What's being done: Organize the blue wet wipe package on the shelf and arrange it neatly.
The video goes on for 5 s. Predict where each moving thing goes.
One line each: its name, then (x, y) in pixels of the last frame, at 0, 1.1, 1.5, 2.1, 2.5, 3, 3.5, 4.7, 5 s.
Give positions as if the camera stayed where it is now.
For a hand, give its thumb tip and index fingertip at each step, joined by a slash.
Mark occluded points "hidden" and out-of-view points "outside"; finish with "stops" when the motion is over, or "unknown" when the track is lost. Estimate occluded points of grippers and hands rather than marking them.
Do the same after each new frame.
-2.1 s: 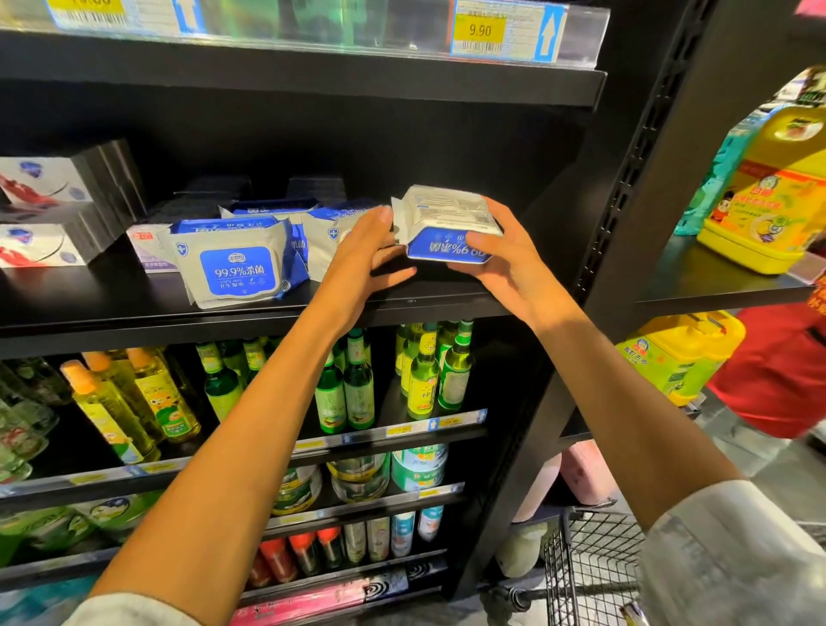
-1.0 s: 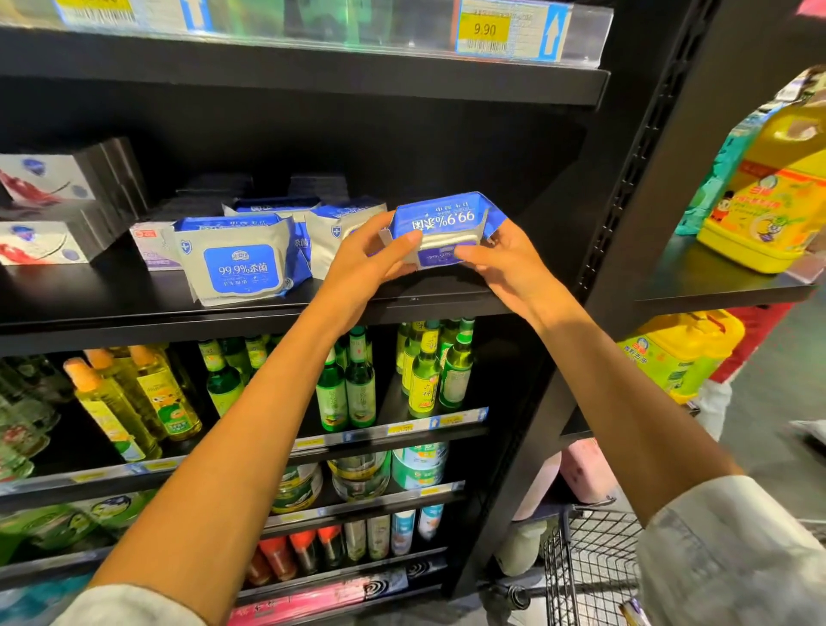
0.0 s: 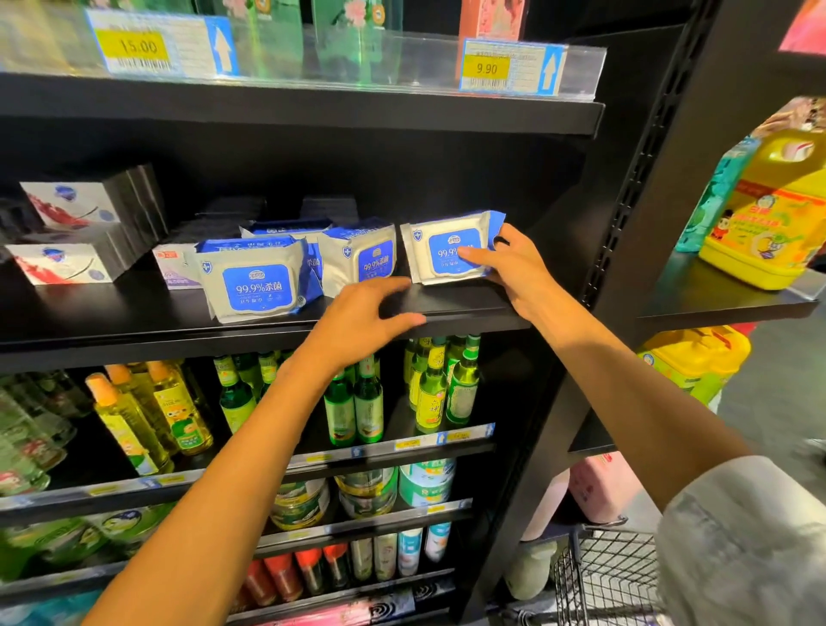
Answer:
blue and white wet wipe pack: (450, 248) (426, 213) (420, 206) (420, 204) (424, 188) stops
blue and white wet wipe pack: (356, 257) (356, 257) (356, 257) (356, 257) (356, 257) (360, 260) (372, 264) (428, 221) (423, 214)
blue and white wet wipe pack: (256, 279) (256, 279) (256, 279) (256, 279) (256, 279) (256, 279) (260, 277) (401, 271) (401, 271)
left hand: (423, 316)/(409, 278) (419, 328)/(410, 291) (420, 327)/(411, 290) (422, 328)/(412, 292) (419, 328)/(410, 297) (255, 289)/(206, 264) (269, 287)/(205, 255) (398, 287)/(368, 259) (398, 286)/(368, 259)
right hand: (459, 252)/(472, 237) (432, 224)/(451, 209) (426, 218)/(445, 202) (432, 214)/(458, 207) (407, 233)/(406, 216) (381, 262)/(386, 226) (388, 269)/(391, 242) (436, 234)/(454, 208) (428, 224)/(449, 202)

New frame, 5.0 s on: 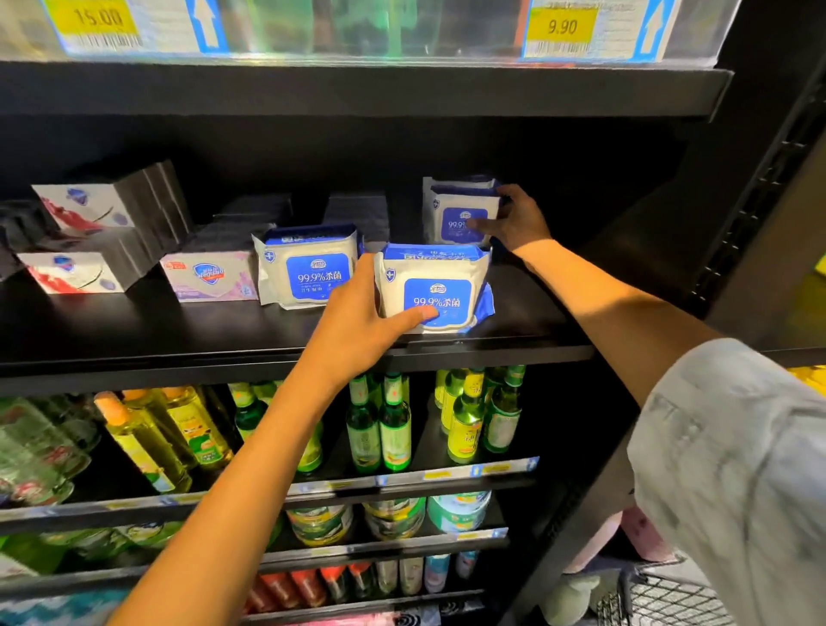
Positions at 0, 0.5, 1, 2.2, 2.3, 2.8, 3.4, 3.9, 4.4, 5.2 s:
blue and white wet wipe pack: (463, 217) (465, 213) (472, 195) stops
blue and white wet wipe pack: (435, 289) (438, 287) (446, 287) (471, 223) stops
blue and white wet wipe pack: (310, 267) (310, 267) (310, 267) (310, 267) (310, 267) (310, 267) (302, 272) (306, 275) (348, 279) (472, 263)
left hand: (430, 308)/(395, 273) (436, 305)/(398, 270) (435, 303)/(406, 267) (461, 237)/(429, 211) (460, 236)/(429, 210) (460, 258)/(436, 246) (308, 278)/(258, 266) (311, 277)/(265, 254) (353, 279)/(307, 255) (463, 265)/(428, 246)
right hand: (468, 225)/(493, 198) (471, 220)/(496, 190) (498, 276)/(508, 269) (499, 353)/(510, 290) (499, 354)/(508, 290) (497, 352)/(507, 292) (486, 358)/(492, 296) (488, 358)/(495, 296) (488, 359)/(496, 298) (498, 356)/(511, 297)

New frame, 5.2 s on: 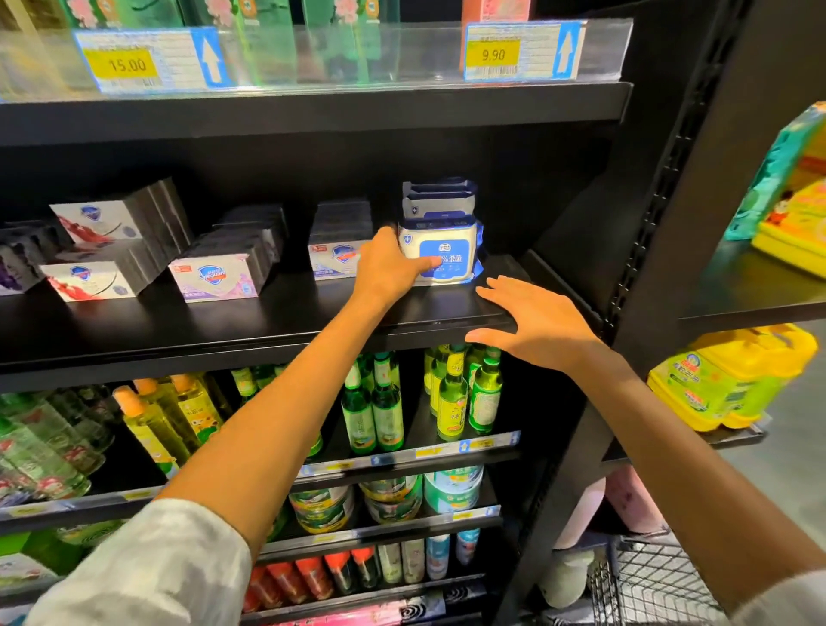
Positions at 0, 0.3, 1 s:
left hand: (437, 256)/(406, 242) (438, 245)/(410, 241) (440, 239)/(414, 231)

